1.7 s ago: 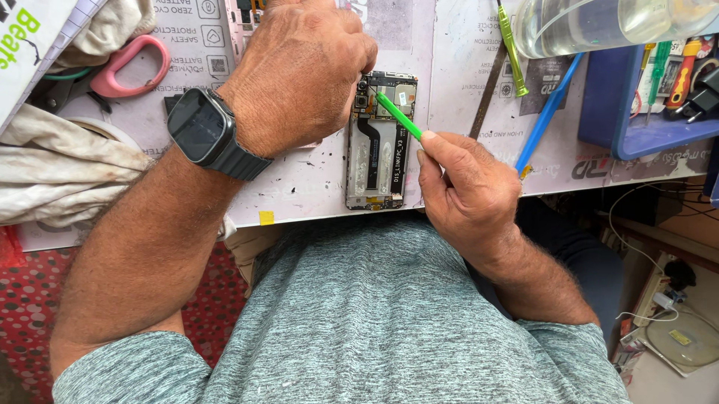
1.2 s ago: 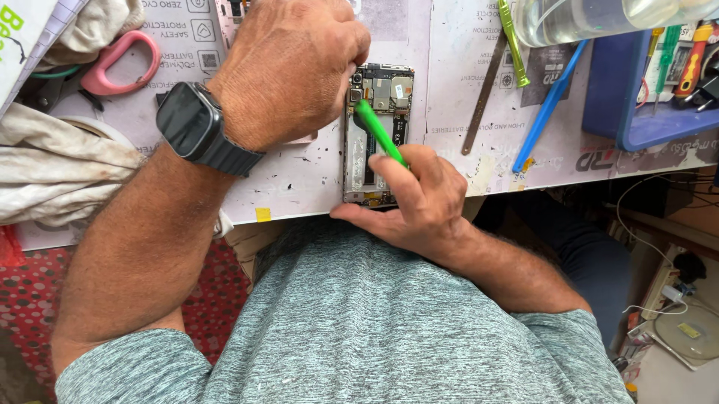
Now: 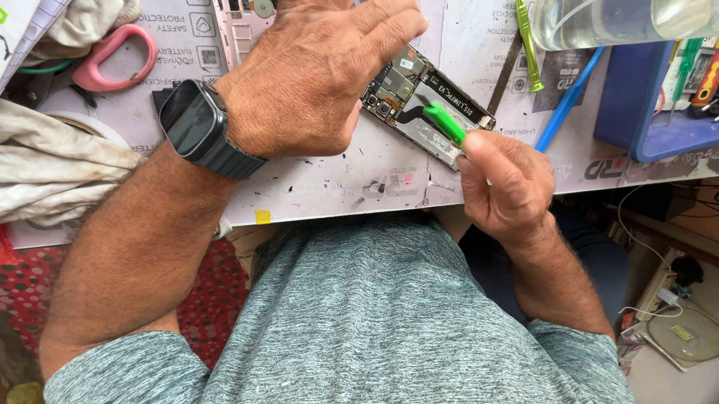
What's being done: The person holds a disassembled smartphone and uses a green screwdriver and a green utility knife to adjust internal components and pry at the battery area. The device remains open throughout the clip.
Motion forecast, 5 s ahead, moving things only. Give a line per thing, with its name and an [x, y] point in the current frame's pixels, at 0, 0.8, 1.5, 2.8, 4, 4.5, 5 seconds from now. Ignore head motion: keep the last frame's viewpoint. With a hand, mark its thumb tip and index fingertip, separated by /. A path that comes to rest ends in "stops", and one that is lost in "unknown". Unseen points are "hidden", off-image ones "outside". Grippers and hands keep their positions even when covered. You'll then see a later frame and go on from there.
green utility knife: [458, 135] [427, 136] [424, 136] [445, 127] [439, 150] [432, 155] [438, 144]
left hand: [349, 79]/[412, 29] [352, 84]/[411, 32] [354, 84]/[409, 33] [361, 105]/[404, 44] [359, 99]/[411, 27] [359, 97]/[405, 27] [361, 95]/[403, 25]
right hand: [460, 151]/[473, 139] [437, 157]/[432, 140] [434, 157]/[425, 139] [447, 146]/[457, 130] [422, 167]/[433, 141] [411, 167]/[426, 143] [431, 156]/[435, 131]

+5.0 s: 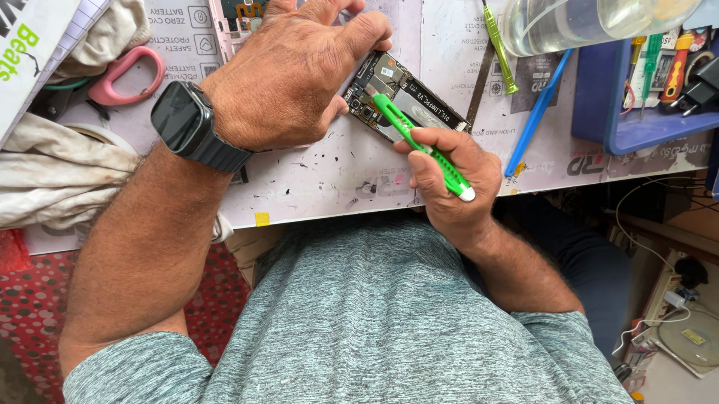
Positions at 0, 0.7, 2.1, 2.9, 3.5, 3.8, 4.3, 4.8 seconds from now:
green utility knife: [421, 145] [419, 145] [423, 139] [417, 147] [416, 140] [430, 131] [438, 127] [471, 94]
right hand: [416, 156]/[418, 133] [405, 157]/[415, 131] [415, 141]/[419, 123] [401, 154]/[410, 133] [407, 140]/[413, 123] [433, 134]/[431, 118] [443, 127]/[436, 112] [460, 122]/[450, 106]

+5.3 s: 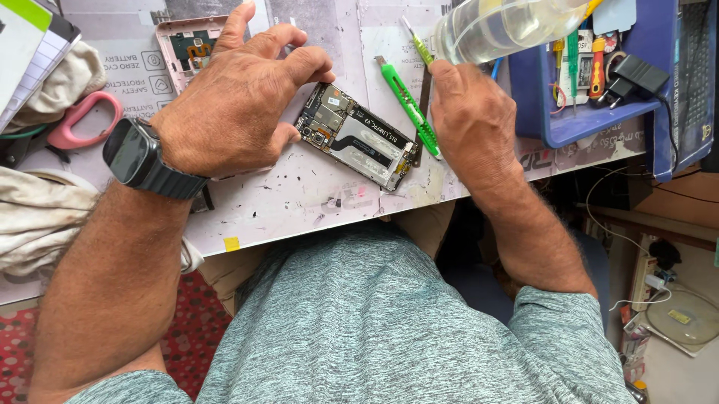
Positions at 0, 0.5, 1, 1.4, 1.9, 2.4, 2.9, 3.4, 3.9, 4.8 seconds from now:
yellow-green precision screwdriver: [425, 54] [428, 139] [363, 91] [360, 90] [336, 106] [325, 103] [327, 104] [327, 107] [333, 106] [335, 102]
left hand: [290, 128]/[327, 72] [296, 118]/[321, 64] [296, 109]/[323, 63] [297, 114]/[320, 63] [297, 108]/[319, 64] [299, 111]/[320, 64] [303, 126]/[321, 65] [303, 119]/[321, 63] [301, 119]/[323, 62] [293, 109]/[325, 66]
right hand: [437, 84]/[437, 63] [410, 144]/[409, 123] [354, 108]/[395, 56] [356, 105]/[393, 60] [344, 119]/[359, 88] [340, 107]/[338, 79] [343, 112]/[342, 84] [335, 118]/[339, 92] [338, 121]/[347, 89] [347, 111]/[355, 74]

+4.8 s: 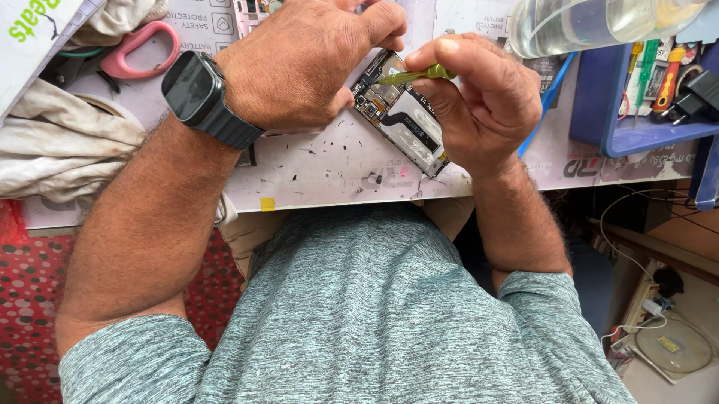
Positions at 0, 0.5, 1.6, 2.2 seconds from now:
yellow-green precision screwdriver: [413, 75] [422, 79] [421, 77] [396, 91]
right hand: [415, 88]/[441, 48] [427, 92]/[458, 57] [425, 88]/[459, 56] [397, 125]/[413, 94]

